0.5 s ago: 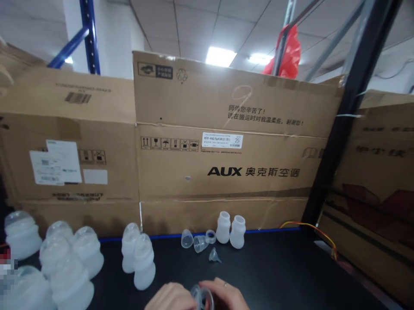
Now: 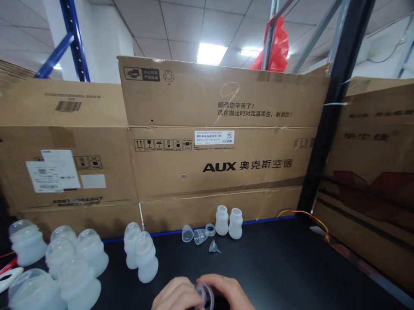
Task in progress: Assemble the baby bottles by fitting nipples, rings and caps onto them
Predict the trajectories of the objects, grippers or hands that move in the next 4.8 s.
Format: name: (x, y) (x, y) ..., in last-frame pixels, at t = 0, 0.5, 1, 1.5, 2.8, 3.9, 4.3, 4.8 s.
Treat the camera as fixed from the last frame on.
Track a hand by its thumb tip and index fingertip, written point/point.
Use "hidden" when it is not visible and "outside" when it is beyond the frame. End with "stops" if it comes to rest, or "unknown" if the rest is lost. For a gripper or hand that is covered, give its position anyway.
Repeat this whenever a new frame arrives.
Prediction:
translucent screw ring: (207, 291) (207, 293) (210, 300) outside (201, 298) (187, 269) (189, 276) (182, 276)
clear silicone nipple: hidden hidden (208, 300) outside (201, 294) (180, 271) (180, 277) (174, 273)
frosted baby bottle body: (235, 224) (235, 224) (235, 224) (235, 224) (235, 224) (230, 234) (213, 275) (207, 286)

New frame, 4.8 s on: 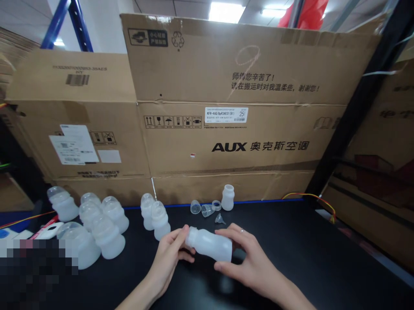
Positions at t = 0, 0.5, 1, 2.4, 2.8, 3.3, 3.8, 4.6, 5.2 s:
translucent screw ring: (191, 237) (191, 222) (186, 236) (189, 229) (190, 231) (197, 246) (198, 250) (189, 228) (171, 214)
clear silicone nipple: (184, 234) (186, 213) (178, 228) (193, 222) (196, 225) (205, 243) (206, 249) (191, 221) (170, 206)
frosted baby bottle body: (213, 245) (208, 239) (207, 261) (181, 240) (182, 240) (187, 249) (188, 255) (187, 239) (173, 225)
clear dome cap: (207, 210) (207, 210) (207, 210) (202, 222) (209, 226) (206, 243) (207, 249) (191, 222) (170, 207)
left hand: (190, 227)/(196, 240) (180, 222)/(190, 223) (185, 240)/(196, 232) (194, 237)/(190, 229) (192, 242)/(190, 231) (194, 254)/(198, 237) (195, 258)/(200, 248) (191, 236)/(192, 225) (177, 220)/(173, 212)
right hand: (216, 268)/(213, 236) (211, 256)/(206, 232) (216, 245)/(202, 270) (205, 232)/(201, 213) (207, 236)/(204, 218) (208, 254)/(193, 236) (197, 257)/(207, 256) (220, 227)/(212, 205) (216, 248)/(191, 236)

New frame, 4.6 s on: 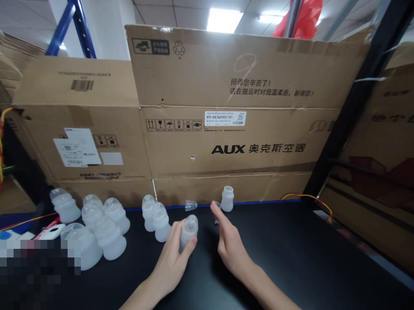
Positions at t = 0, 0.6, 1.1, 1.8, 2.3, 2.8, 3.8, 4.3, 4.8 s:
translucent screw ring: (190, 228) (172, 215) (166, 215) stops
clear silicone nipple: (192, 221) (172, 207) (165, 207) stops
frosted baby bottle body: (188, 239) (174, 226) (169, 226) stops
clear dome cap: (191, 223) (172, 208) (165, 209) stops
translucent screw ring: (217, 205) (217, 205) (217, 205) (217, 205) (217, 205) (217, 205) (207, 227) (198, 241) (194, 235)
clear silicone nipple: (217, 221) (217, 221) (217, 221) (217, 221) (217, 221) (217, 221) (211, 232) (208, 239) (201, 230)
left hand: (192, 236)/(193, 226) (178, 220)/(174, 213) (186, 243)/(186, 221) (204, 259)/(212, 263) (200, 265)/(204, 257) (197, 273)/(189, 261) (201, 248)/(198, 239) (202, 243)/(198, 243) (198, 238)/(198, 241)
right hand: (221, 228)/(212, 206) (216, 248)/(191, 237) (210, 255)/(192, 267) (198, 288)/(191, 289) (200, 282)/(183, 273) (201, 270)/(189, 285) (206, 236)/(209, 238) (207, 230)/(203, 240) (201, 232)/(202, 237)

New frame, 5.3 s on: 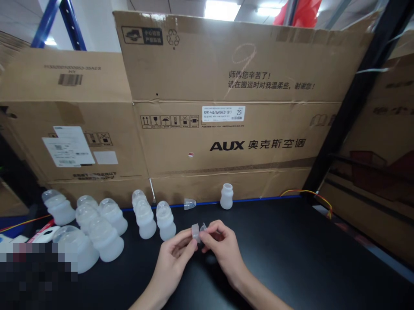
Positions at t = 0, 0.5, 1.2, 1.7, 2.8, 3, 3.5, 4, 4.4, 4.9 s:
translucent screw ring: (195, 232) (195, 232) (198, 239) (199, 243) (193, 235) (191, 239) (196, 222) (189, 237) (195, 243) (226, 215)
clear silicone nipple: (203, 231) (196, 232) (192, 242) (191, 243) (185, 234) (184, 238) (189, 217) (182, 234) (187, 239) (227, 205)
frosted baby bottle body: (226, 196) (226, 196) (226, 196) (226, 196) (213, 240) (212, 243) (217, 235) (211, 243) (215, 258) (223, 237)
left hand: (199, 242)/(202, 234) (196, 242)/(192, 224) (200, 248)/(199, 230) (201, 246)/(201, 233) (190, 230)/(196, 237) (190, 229)/(194, 247) (192, 233)/(192, 226) (192, 235)/(194, 227) (196, 243)/(198, 232) (200, 220)/(203, 203)
right hand: (200, 234)/(205, 238) (195, 242)/(189, 246) (203, 233)/(196, 242) (223, 212)/(219, 201) (228, 255)/(211, 241) (224, 257)/(208, 248) (223, 221)/(212, 227) (213, 251)/(210, 235) (214, 235)/(205, 250) (216, 243)/(213, 228)

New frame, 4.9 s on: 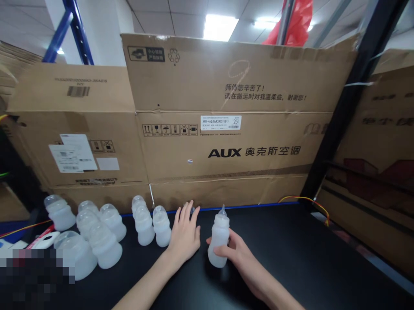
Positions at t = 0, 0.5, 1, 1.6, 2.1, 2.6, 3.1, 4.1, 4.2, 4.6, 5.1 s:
translucent screw ring: (222, 221) (218, 224) (198, 243) (191, 260) (196, 257) (195, 258) (195, 261) (189, 256) (190, 257) (205, 259) (210, 268)
clear silicone nipple: (223, 212) (218, 216) (192, 238) (182, 255) (187, 254) (186, 253) (188, 252) (184, 246) (187, 247) (212, 249) (219, 263)
frosted baby bottle body: (219, 244) (219, 246) (212, 254) (209, 266) (212, 267) (211, 269) (215, 289) (203, 285) (195, 285) (196, 273) (198, 280)
clear dome cap: (193, 211) (196, 228) (176, 238) (182, 249) (188, 248) (184, 249) (183, 251) (181, 248) (185, 250) (211, 250) (218, 263)
left hand: (198, 227)/(201, 209) (197, 229)/(198, 226) (178, 235)/(179, 229) (184, 247)/(182, 239) (190, 254)/(191, 242) (185, 247)/(192, 241) (186, 250)/(199, 247) (178, 250)/(196, 240) (182, 256)/(197, 247) (212, 272)/(211, 254) (209, 286)/(212, 275)
right hand: (213, 249)/(210, 234) (214, 256)/(211, 232) (210, 272)/(203, 247) (210, 282)/(197, 259) (206, 288)/(197, 256) (208, 281)/(199, 248) (209, 272)/(190, 291) (197, 286)/(188, 277) (188, 300)/(186, 282) (198, 303)/(205, 274) (204, 267)/(211, 269)

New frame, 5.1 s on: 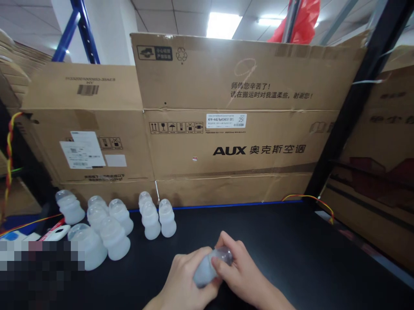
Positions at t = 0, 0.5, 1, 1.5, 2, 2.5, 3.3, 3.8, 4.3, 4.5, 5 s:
translucent screw ring: (216, 261) (212, 243) (195, 223) (191, 220) (200, 208) (196, 225) (179, 216) stops
clear silicone nipple: (224, 257) (221, 239) (199, 214) (184, 218) (194, 206) (189, 219) (179, 208) stops
frosted baby bottle body: (204, 272) (201, 249) (189, 237) (206, 225) (211, 214) (209, 236) (180, 226) stops
clear dome cap: (224, 257) (220, 239) (198, 215) (185, 218) (194, 207) (189, 219) (179, 209) stops
left hand: (215, 278)/(218, 268) (205, 255)/(208, 240) (194, 239)/(190, 225) (194, 242)/(196, 235) (196, 248)/(199, 245) (200, 244)/(198, 235) (184, 229)/(173, 216) (201, 261)/(209, 249) (213, 271)/(214, 272) (213, 273)/(214, 271) (213, 280)/(216, 272)
right hand: (211, 260)/(217, 262) (210, 235)/(215, 237) (205, 261)/(204, 225) (208, 270)/(195, 243) (216, 234)/(212, 218) (211, 245)/(211, 236) (206, 266)/(203, 239) (203, 273)/(193, 259) (201, 295)/(203, 293) (202, 299)/(199, 304) outside

